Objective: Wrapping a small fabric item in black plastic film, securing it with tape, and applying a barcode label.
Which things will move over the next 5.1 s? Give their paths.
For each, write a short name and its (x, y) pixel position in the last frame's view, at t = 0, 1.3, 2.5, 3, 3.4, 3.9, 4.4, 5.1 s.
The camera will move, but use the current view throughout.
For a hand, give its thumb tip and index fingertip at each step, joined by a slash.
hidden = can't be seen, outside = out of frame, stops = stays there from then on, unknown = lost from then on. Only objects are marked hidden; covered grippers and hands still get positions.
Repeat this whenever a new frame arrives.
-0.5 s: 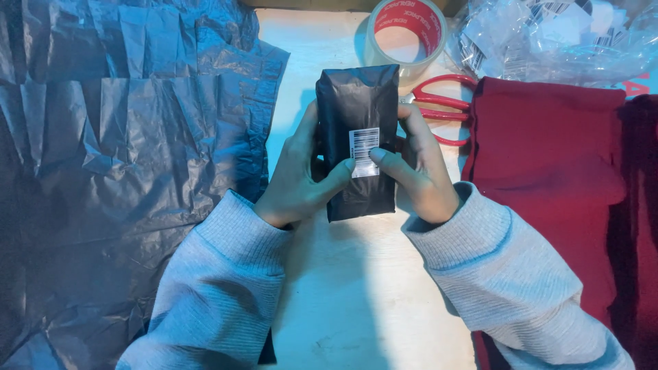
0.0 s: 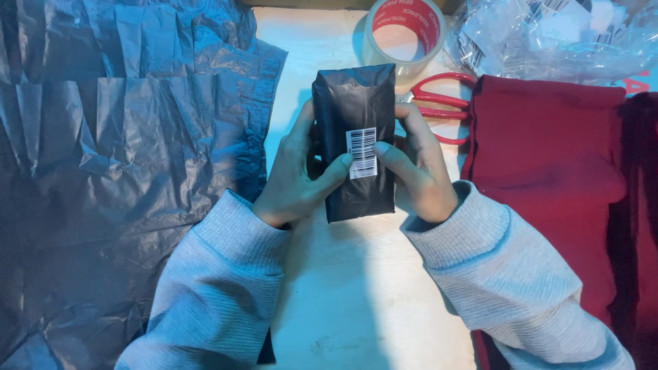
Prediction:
black wrapped package with barcode label: (357, 142) (349, 149) (357, 162) (355, 159) (358, 158) (361, 146) (362, 133) (351, 133)
left hand: (346, 148)/(334, 79) (340, 128)/(337, 98) (344, 144)/(342, 105) (349, 146)/(343, 100) (351, 153)/(343, 95) (358, 158)/(328, 74) (359, 159)/(329, 78) (308, 121)/(310, 95)
right hand: (376, 150)/(368, 115) (363, 163)/(359, 117) (369, 144)/(367, 131) (361, 150)/(361, 122) (370, 150)/(365, 112) (370, 153)/(368, 96) (367, 161)/(378, 85) (397, 147)/(406, 69)

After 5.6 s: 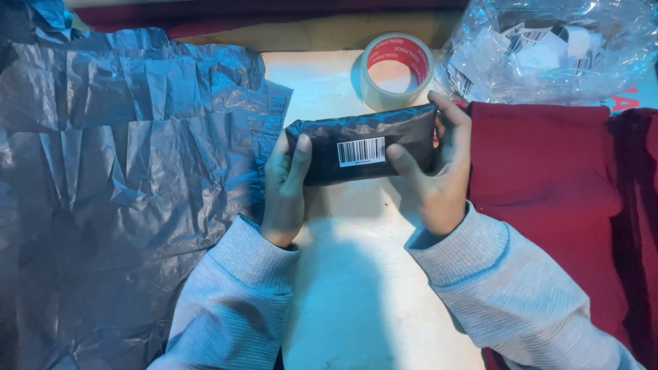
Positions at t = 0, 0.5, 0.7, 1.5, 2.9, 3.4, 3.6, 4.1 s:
black wrapped package with barcode label: (362, 147) (363, 151) (369, 150) (355, 130) outside outside outside outside
left hand: (306, 134)/(316, 125) (317, 152)/(301, 110) (348, 165)/(302, 104) (311, 146)/(284, 101) (240, 143)/(286, 107) (241, 149)/(287, 114) stops
right hand: (391, 148)/(433, 98) (390, 146)/(430, 95) (395, 138)/(434, 97) (425, 134)/(431, 102) outside outside outside outside

